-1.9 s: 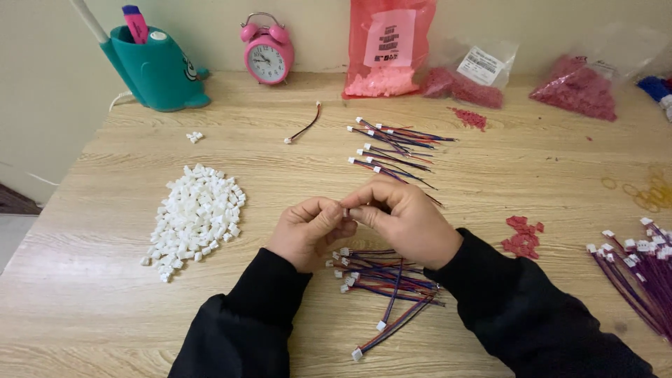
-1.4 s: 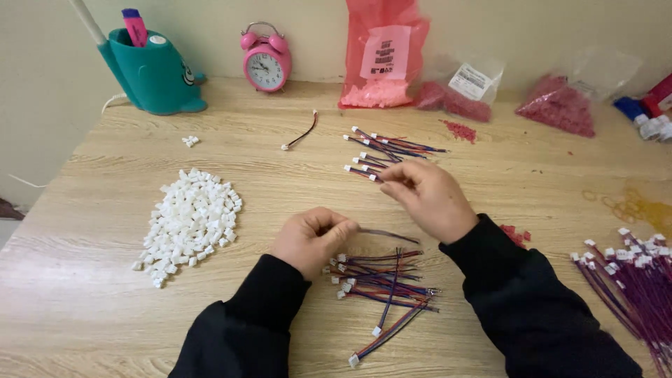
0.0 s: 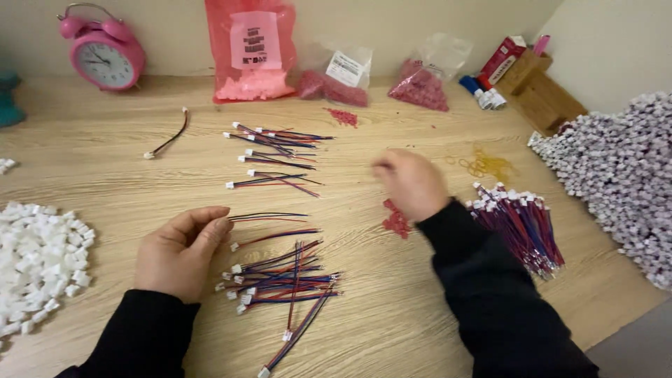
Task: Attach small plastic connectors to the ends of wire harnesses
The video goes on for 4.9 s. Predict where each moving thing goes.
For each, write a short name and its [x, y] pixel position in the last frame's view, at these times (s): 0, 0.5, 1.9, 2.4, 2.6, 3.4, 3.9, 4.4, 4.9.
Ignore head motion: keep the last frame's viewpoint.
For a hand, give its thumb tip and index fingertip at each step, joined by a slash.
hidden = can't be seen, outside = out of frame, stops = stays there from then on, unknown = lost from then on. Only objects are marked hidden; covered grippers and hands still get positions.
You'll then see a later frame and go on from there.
wire harness with white plug: [267, 216] [274, 217] [263, 225] [219, 218] [216, 216] [209, 225] [211, 227] [225, 223] [263, 222]
small red plastic connector: hidden hidden hidden [231, 213] [227, 213] [219, 219] hidden hidden hidden
left hand: [226, 223]/[226, 212] [228, 226]/[229, 217] [233, 223]/[232, 210] [233, 220]/[232, 209] [233, 218]/[227, 206] [231, 217]/[231, 215] [234, 219]/[237, 221] [228, 220]/[234, 222] [238, 227]/[244, 226]
right hand: [373, 169]/[375, 166] [406, 208]/[406, 204] [324, 194]/[318, 179] [235, 224]/[234, 194] [231, 215]/[227, 195] [228, 218]/[204, 208] [229, 213]/[207, 211] [237, 206]/[214, 205] [344, 195]/[342, 188]

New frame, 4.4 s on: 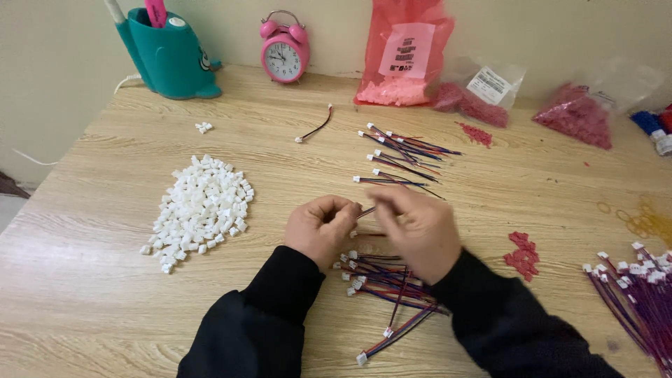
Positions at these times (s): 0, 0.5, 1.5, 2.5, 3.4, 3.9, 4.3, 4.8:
wire harness with white plug: [369, 211] [395, 217] [372, 205] [376, 218] [373, 221] hidden hidden hidden
wire harness with white plug: [391, 182] [391, 182] [391, 182] [391, 182] [391, 182] [391, 182] [390, 184] [393, 203]
wire harness with white plug: [408, 183] [408, 183] [408, 183] [408, 183] [408, 183] [408, 183] [408, 183] [413, 199]
left hand: [357, 209]/[360, 212] [362, 217]/[366, 218] [361, 217]/[364, 209] [358, 211]/[354, 197] [372, 227]/[370, 207] [346, 193]/[344, 169] [358, 184]/[356, 180] [364, 201]/[357, 194]
right hand: [379, 199]/[363, 193] [474, 215]/[473, 207] [379, 209]/[374, 196] [366, 217]/[359, 206] [369, 231]/[370, 221] [489, 208]/[481, 202] [515, 229]/[514, 226] [514, 206]/[512, 204]

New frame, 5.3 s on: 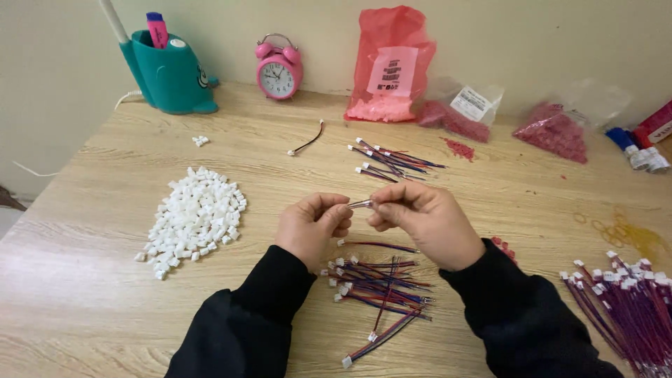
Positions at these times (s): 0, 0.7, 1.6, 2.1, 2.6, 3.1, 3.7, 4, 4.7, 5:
wire harness with white plug: [360, 204] [369, 217] [369, 223] [368, 227] [369, 225] [370, 217] [373, 215] [377, 217] [382, 221] [386, 221]
wire harness with white plug: [388, 206] [373, 203] stops
left hand: [346, 208]/[347, 202] [357, 217]/[353, 207] [360, 222]/[356, 204] [362, 228]/[359, 207] [360, 226]/[359, 206] [358, 217]/[354, 200] [353, 212]/[350, 199] [353, 213]/[356, 207] [355, 216]/[353, 208] [357, 217]/[354, 208]
right hand: [379, 210]/[374, 197] [360, 220]/[358, 212] [365, 226]/[364, 221] [365, 230]/[364, 223] [366, 228]/[364, 223] [365, 215]/[360, 213] [371, 207]/[363, 203] [384, 200]/[375, 192] [371, 221]/[363, 219] [369, 223]/[365, 209]

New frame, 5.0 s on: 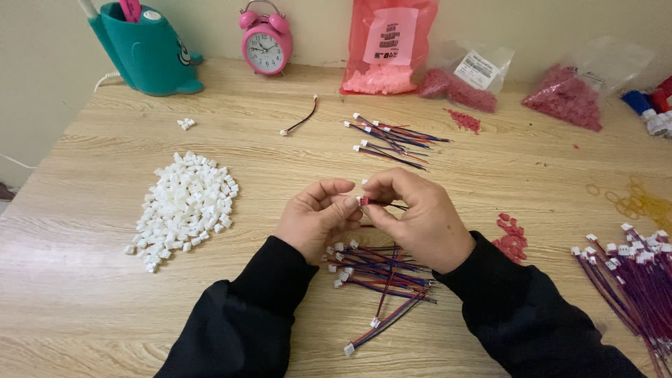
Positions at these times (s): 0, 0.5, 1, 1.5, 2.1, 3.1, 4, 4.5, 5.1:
wire harness with white plug: [386, 204] [382, 207] [385, 210] [384, 205] [383, 205] [375, 210] [381, 229] stops
wire harness with white plug: [366, 183] [366, 183] [366, 183] [366, 183] [366, 183] [366, 183] [370, 207] [384, 191] [379, 192]
left hand: [356, 199]/[352, 190] [359, 205]/[353, 189] [360, 203]/[353, 185] [353, 201]/[345, 180] [353, 201]/[345, 180] [367, 211]/[361, 176] [350, 203]/[351, 192] [344, 192]/[345, 188] [342, 194]/[342, 188]
right hand: [367, 206]/[363, 192] [370, 208]/[358, 196] [368, 208]/[362, 192] [369, 206]/[361, 200] [367, 203]/[357, 195] [367, 208]/[368, 200] [387, 202]/[389, 204] [504, 216]/[509, 212] [506, 203]/[508, 200]

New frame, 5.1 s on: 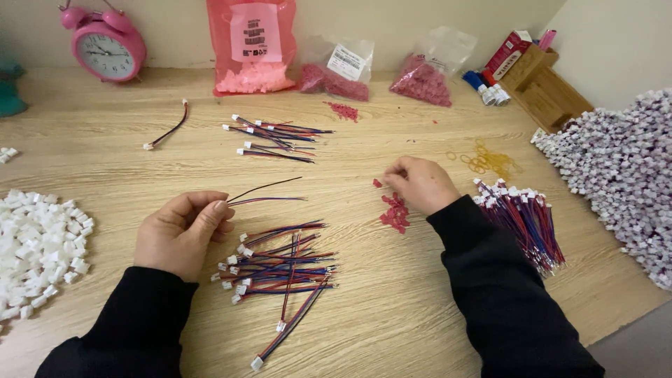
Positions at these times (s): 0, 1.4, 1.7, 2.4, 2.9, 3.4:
wire harness with white plug: [265, 193] [254, 202] [232, 199] [253, 198] [253, 200] [246, 197]
left hand: [224, 203]/[224, 197] [231, 202]/[232, 193] [229, 200]/[224, 187] [227, 203]/[219, 185] stops
right hand: [386, 180]/[388, 177] [266, 181]/[265, 177] [234, 206]/[234, 192] [229, 206]/[222, 198] stops

